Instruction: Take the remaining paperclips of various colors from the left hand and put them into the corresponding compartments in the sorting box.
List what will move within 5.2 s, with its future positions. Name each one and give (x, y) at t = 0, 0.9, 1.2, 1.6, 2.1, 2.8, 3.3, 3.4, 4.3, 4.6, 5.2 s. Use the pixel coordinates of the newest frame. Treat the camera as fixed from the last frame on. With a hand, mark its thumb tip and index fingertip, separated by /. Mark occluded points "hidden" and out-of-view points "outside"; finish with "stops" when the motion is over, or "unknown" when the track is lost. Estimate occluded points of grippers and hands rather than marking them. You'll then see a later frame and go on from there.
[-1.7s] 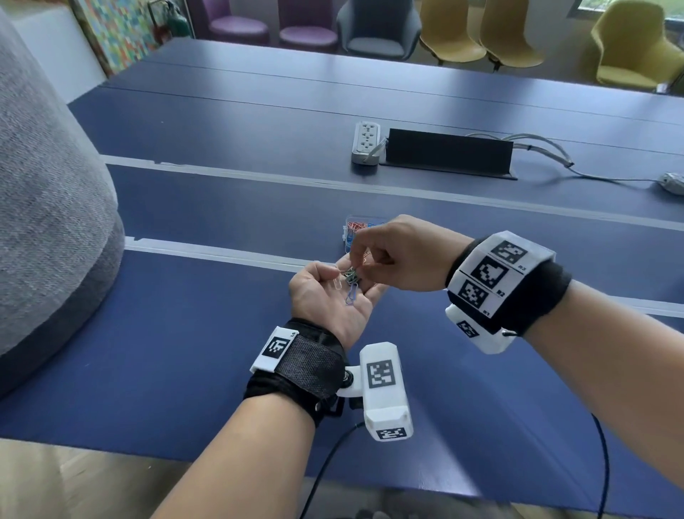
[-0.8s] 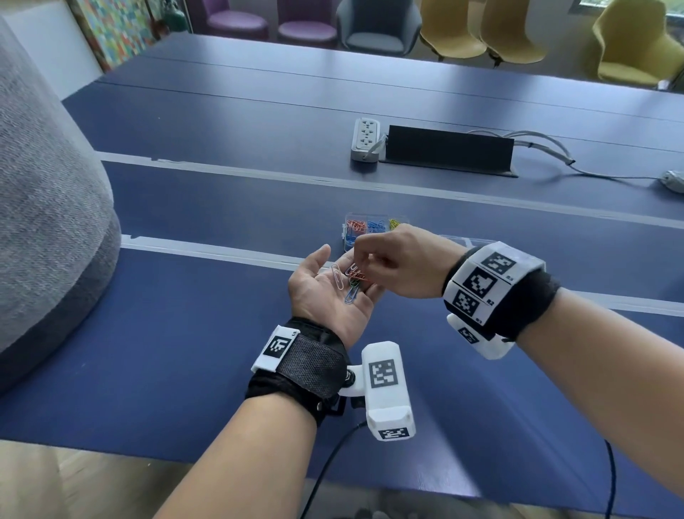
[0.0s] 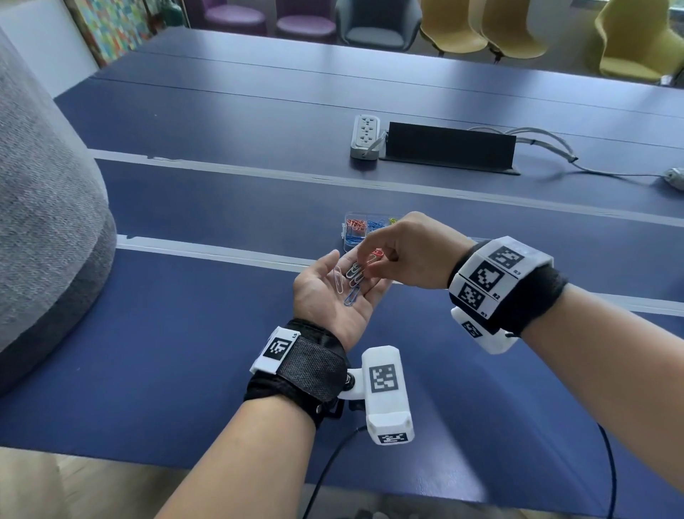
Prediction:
red paperclips: (373, 258) (361, 255) (359, 256) (358, 258) (358, 257) (360, 255) (362, 258) (361, 257) hidden hidden (352, 267)
blue paperclips: (352, 295) (341, 293) (339, 295) (338, 298) (338, 298) (340, 296) (341, 298) (341, 298) (346, 296) (345, 298) (340, 293)
left hand: (338, 254)/(375, 246) (338, 255)/(362, 246) (338, 255)/(362, 246) (337, 255)/(362, 247) (338, 256)/(363, 246) (339, 253)/(364, 245) (340, 255)/(366, 247) (340, 255)/(365, 247) (335, 255)/(372, 245) (353, 266)/(370, 247) (342, 258)/(363, 242)
right hand: (361, 264)/(353, 259) (411, 216)/(407, 210) (405, 221)/(401, 229) (402, 231)/(388, 219) (413, 214)/(385, 219) (403, 245)/(397, 240) (410, 231)/(383, 231) (410, 234)/(383, 235) (367, 255)/(354, 254) (368, 250)/(351, 248) (362, 261)/(350, 264)

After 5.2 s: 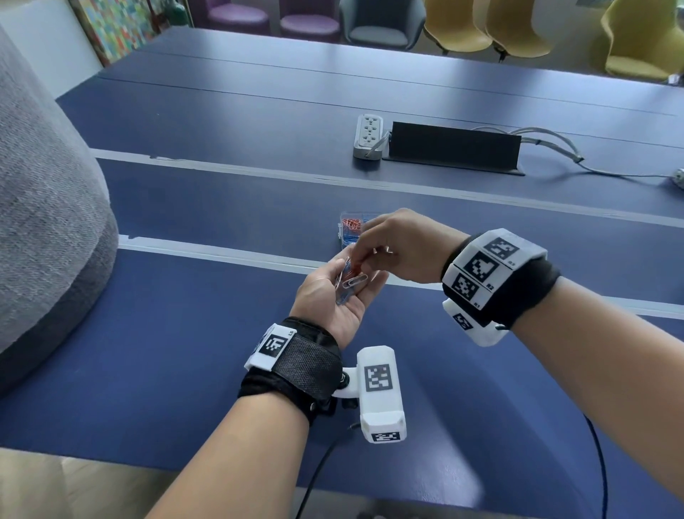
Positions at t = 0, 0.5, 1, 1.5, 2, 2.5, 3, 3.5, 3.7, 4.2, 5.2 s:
red paperclips: (355, 269) (351, 268) (361, 197) (352, 223) hidden hidden hidden hidden hidden hidden hidden
white paperclips: (347, 284) (343, 281) (328, 279) (326, 278) (325, 281) (354, 289) (353, 285) (345, 285) (343, 285) (353, 293) (376, 235)
blue paperclips: (342, 294) (340, 290) (325, 276) (321, 275) (321, 279) (351, 293) (350, 280) (347, 288) (348, 291) (349, 302) (335, 284)
left hand: (344, 260)/(365, 243) (339, 253)/(360, 238) (325, 253)/(341, 243) (324, 251)/(339, 240) (316, 251)/(340, 242) (335, 249)/(381, 247) (349, 259)/(375, 240) (336, 253)/(364, 237) (329, 246)/(369, 238) (322, 245)/(382, 255) (323, 246)/(354, 248)
right hand: (365, 262)/(352, 265) (358, 269)/(349, 268) (368, 196)/(371, 202) (352, 219)/(358, 212) (356, 205)/(345, 213) (361, 266)/(348, 267) (373, 260)/(370, 264) (360, 278)/(351, 277) (360, 266)/(350, 262) (354, 293)/(351, 290) (381, 227)/(378, 225)

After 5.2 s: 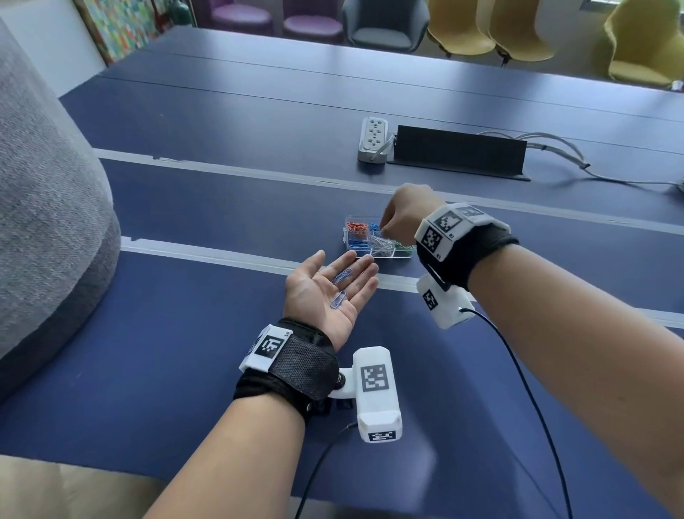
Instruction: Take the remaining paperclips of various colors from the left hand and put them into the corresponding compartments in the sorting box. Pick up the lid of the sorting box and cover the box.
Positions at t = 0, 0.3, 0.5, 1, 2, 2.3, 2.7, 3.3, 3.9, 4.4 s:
clear plastic lid: (476, 258) (476, 258) (476, 258) (476, 258) (476, 258) (476, 258) (494, 267) (415, 217) (392, 227) (392, 228)
blue paperclips: (340, 290) (340, 291) (343, 291) (348, 297) (380, 226) hidden hidden hidden hidden hidden
left hand: (329, 251)/(360, 254) (326, 252)/(360, 253) (320, 248)/(365, 254) (311, 243)/(378, 253) (347, 267)/(358, 261) (341, 260)/(351, 256) (350, 259)/(351, 252) (350, 259)/(334, 212) (356, 251)/(348, 228) (358, 248)/(350, 209)
right hand: (387, 232)/(384, 230) (391, 235)/(379, 244) (363, 244)/(352, 244) (364, 281)/(344, 286) (380, 220)/(378, 217) (436, 218)/(427, 214) (479, 295)/(467, 240) (396, 244)/(391, 197) (377, 255)/(376, 216) (378, 254)/(377, 210)

